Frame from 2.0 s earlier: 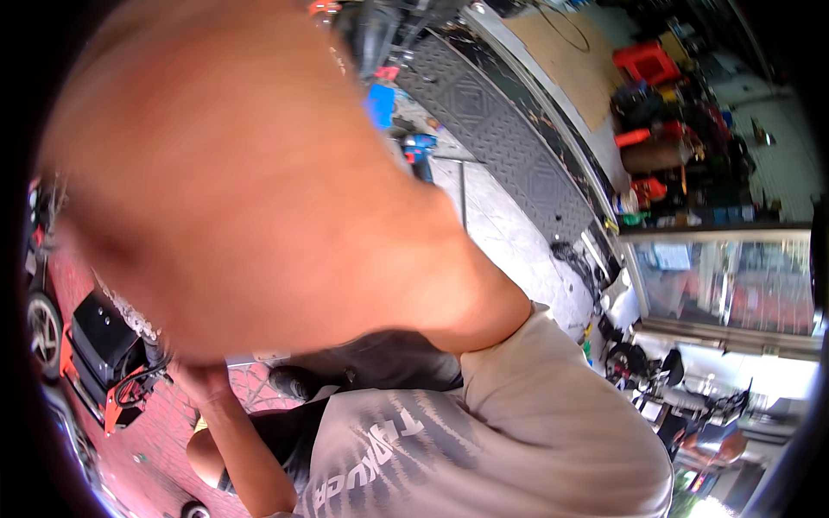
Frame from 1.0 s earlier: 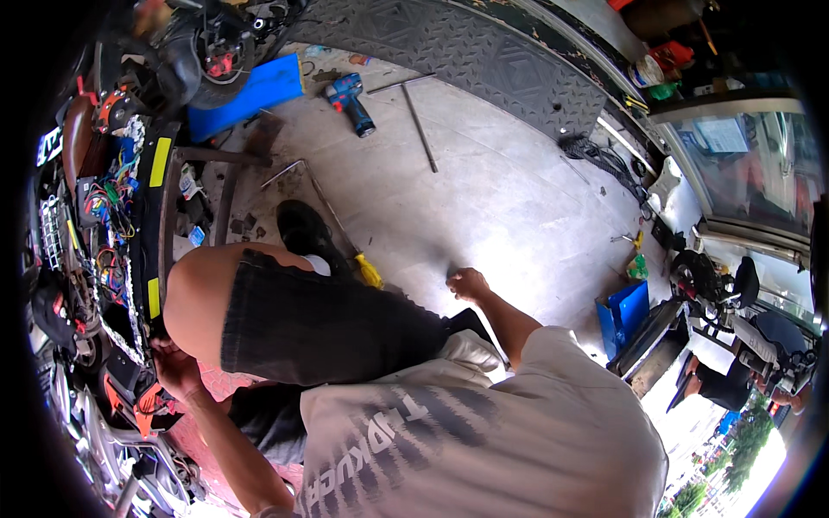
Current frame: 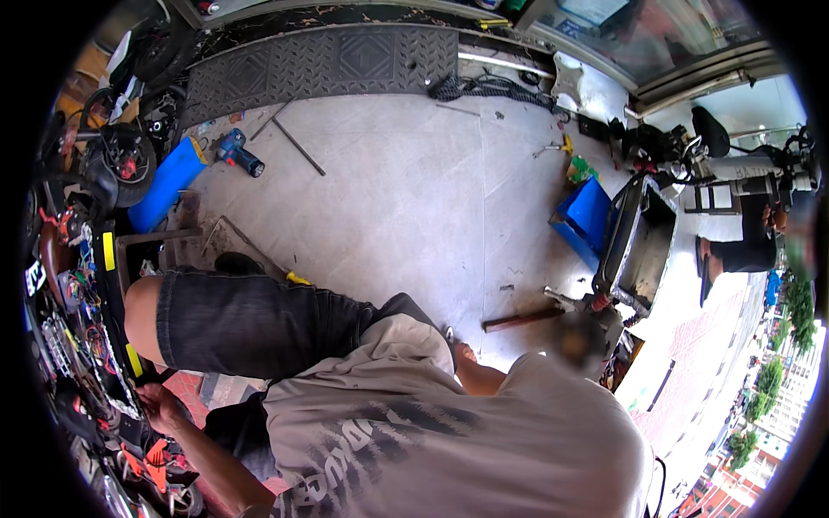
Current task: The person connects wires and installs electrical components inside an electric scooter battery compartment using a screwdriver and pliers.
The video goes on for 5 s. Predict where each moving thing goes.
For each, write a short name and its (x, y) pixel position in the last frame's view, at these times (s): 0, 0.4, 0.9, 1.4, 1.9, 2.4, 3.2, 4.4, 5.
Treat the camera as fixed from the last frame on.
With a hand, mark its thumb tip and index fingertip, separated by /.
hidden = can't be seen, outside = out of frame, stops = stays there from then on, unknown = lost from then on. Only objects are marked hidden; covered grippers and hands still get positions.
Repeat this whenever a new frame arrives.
red-handled pliers: (451, 338) (438, 275) (344, 236) (343, 163) (53, 275) (89, 381) (92, 367) (97, 382) (99, 411)
black corrugated cable: hidden hidden hidden (167, 439) (168, 416) (176, 410) (180, 405) (177, 411) (173, 402)
left hand: (139, 401)/(132, 393) (145, 398)/(139, 386) (155, 400)/(153, 397) (158, 401)/(155, 392) (159, 389)/(156, 379) (161, 385)/(155, 378) stops
right hand: (443, 339)/(462, 345) (434, 262)/(431, 271) (346, 238)/(342, 244) (331, 172)/(335, 157) unknown

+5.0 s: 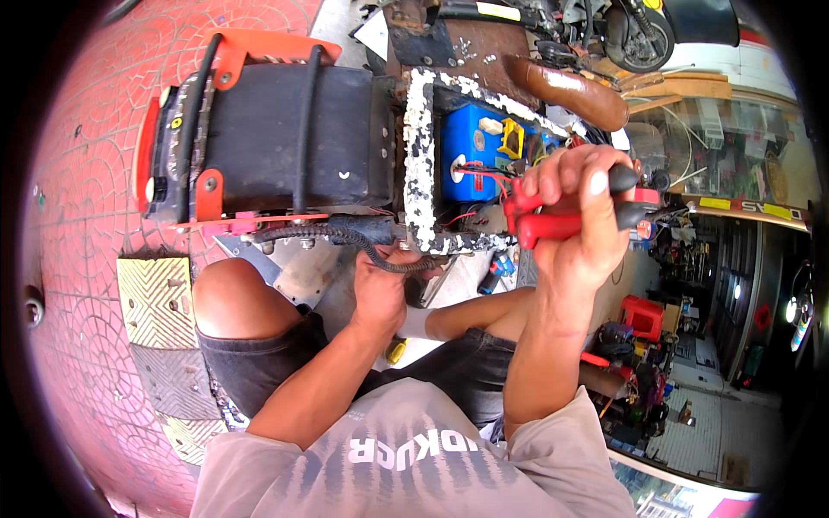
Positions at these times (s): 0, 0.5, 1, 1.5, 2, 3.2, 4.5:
red-handled pliers: (541, 214) (553, 230) (685, 424) (458, 314) hidden hidden (373, 313)
black corrugated cable: (347, 236) (344, 233) (345, 203) (342, 202) (335, 229) (352, 289) (348, 238)
bundle of multicolored wires: (490, 210) (490, 210) (490, 210) (490, 210) (490, 210) (501, 211) (489, 191)
left hand: (412, 251)/(420, 241) (411, 253)/(411, 240) (406, 228)/(413, 223) (398, 227)/(406, 224) (396, 243)/(403, 235) (400, 274)/(399, 258) (465, 201)/(468, 190)
right hand: (596, 171)/(593, 174) (632, 192)/(611, 198) (727, 467)/(731, 452) (492, 303)/(498, 265) (452, 286)/(449, 277) (491, 226)/(502, 213) (491, 206)/(502, 180)

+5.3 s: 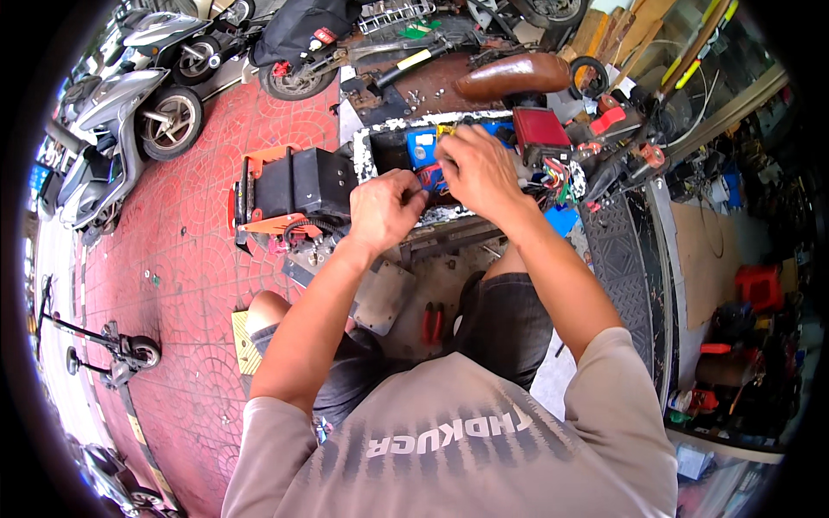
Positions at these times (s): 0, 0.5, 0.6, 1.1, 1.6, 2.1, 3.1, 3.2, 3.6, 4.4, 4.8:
black corrugated cable: (315, 224) (315, 224) (315, 224) (315, 224) (315, 224) (315, 224) (315, 224) (315, 224) (342, 221) (347, 219) (350, 199)
bundle of multicolored wires: (437, 181) (445, 174) (450, 175) (451, 164) (449, 171) (450, 168) (435, 182) (431, 183) (439, 180) (439, 188) hidden
left hand: (423, 195)/(414, 193) (431, 182)/(438, 173) (435, 180)/(440, 174) (450, 168)/(438, 176) (434, 179)/(426, 201) (426, 175)/(428, 184) (389, 199)/(402, 171) (386, 247)/(400, 231) (389, 234)/(391, 230) (396, 226)/(421, 224) (398, 217)/(416, 219)
right hand: (448, 161)/(448, 154) (454, 179)/(448, 153) (460, 186)/(449, 155) (460, 160)/(458, 152) (461, 162)/(460, 154) (467, 166)/(460, 159) (438, 186)/(449, 184) (431, 189)/(443, 187) (438, 185)/(451, 187) (431, 230)/(432, 214) (415, 214)/(416, 199)

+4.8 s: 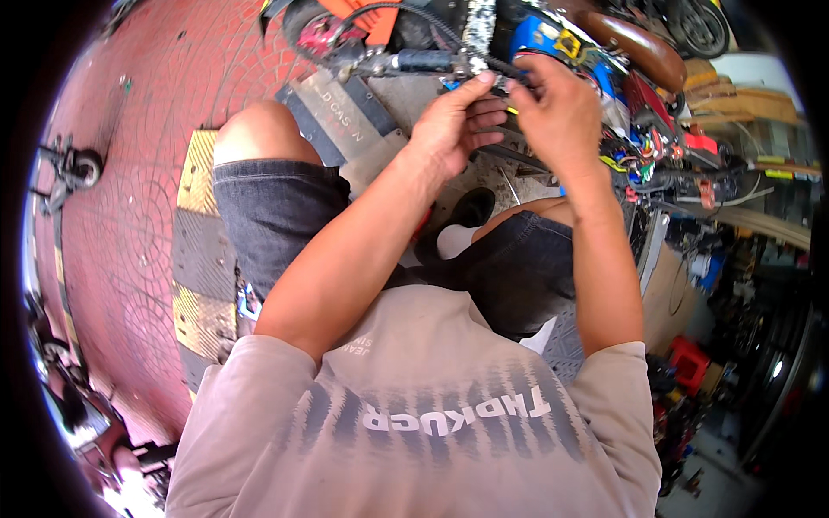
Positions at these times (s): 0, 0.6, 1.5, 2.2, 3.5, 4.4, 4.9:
black corrugated cable: (440, 28) (502, 46) (506, 40) (505, 40) (493, 56) (429, 67) (380, 122)
left hand: (486, 77)/(495, 93) (514, 87)/(515, 97) (518, 83)/(525, 91) (516, 108)/(508, 110) (493, 86)/(496, 94) (481, 114)/(487, 112) (458, 188)/(469, 167)
right hand: (514, 84)/(522, 71) (514, 65)/(523, 60) (518, 59)/(525, 57) (513, 61)/(521, 57) (507, 74)/(518, 62) (537, 127)/(531, 103) (540, 133)/(526, 108)

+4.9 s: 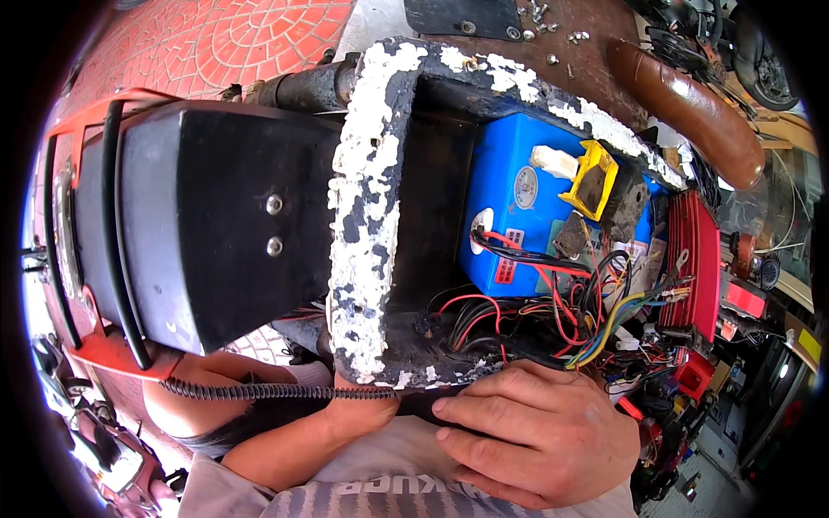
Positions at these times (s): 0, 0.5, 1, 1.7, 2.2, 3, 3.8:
black corrugated cable: (278, 391) (306, 368) (312, 363) (322, 375) (312, 367) (301, 262) (296, 254)
bundle of multicolored wires: (531, 321) hidden hidden hidden hidden (478, 349) (533, 266)
left hand: (405, 371)/(416, 348) (426, 354)/(427, 329) (429, 346)/(438, 324) (431, 355)/(435, 335) (429, 341)/(435, 319) (412, 313)/(427, 310) (385, 293)/(393, 291)
right hand: (459, 467)/(446, 438) (485, 377)/(456, 350) (444, 320)/(455, 315) (457, 309)/(442, 304) (466, 319)/(448, 320) (491, 409)/(478, 375) (543, 299)/(532, 282)

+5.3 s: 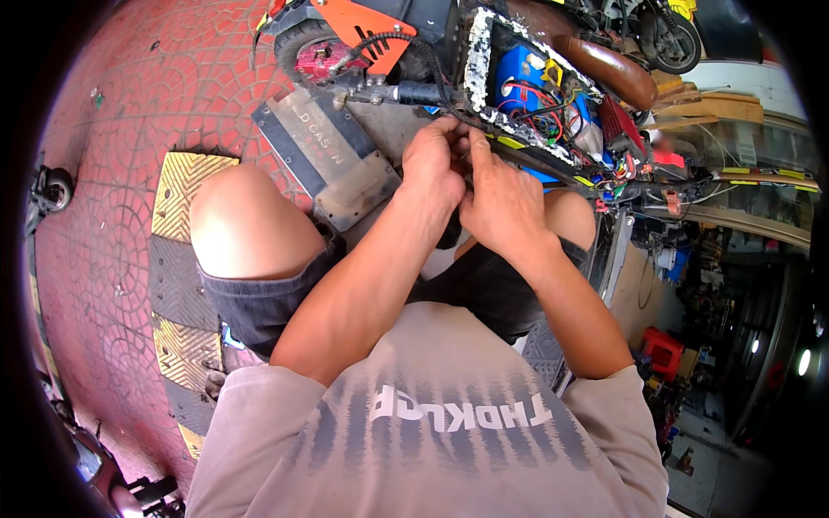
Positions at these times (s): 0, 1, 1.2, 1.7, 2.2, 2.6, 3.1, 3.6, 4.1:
black corrugated cable: (425, 54) (443, 100) (443, 112) (429, 111) (423, 92) (414, 79) (413, 74) (423, 60) (428, 68)
left hand: (446, 121)/(458, 121) (459, 107)/(467, 106) (452, 96)/(458, 99) (438, 84)/(443, 91) (448, 95)/(459, 100) (448, 98)/(457, 101) (451, 98)/(458, 104) (464, 99)/(467, 105) (453, 102)/(464, 108)
right hand: (475, 190)/(479, 129) (477, 169)/(486, 130) (463, 166)/(469, 129) (459, 178)/(479, 149) (457, 167)/(474, 127) (461, 167)/(471, 117) (464, 151)/(469, 121) (475, 152)/(477, 116) (461, 162)/(474, 120)

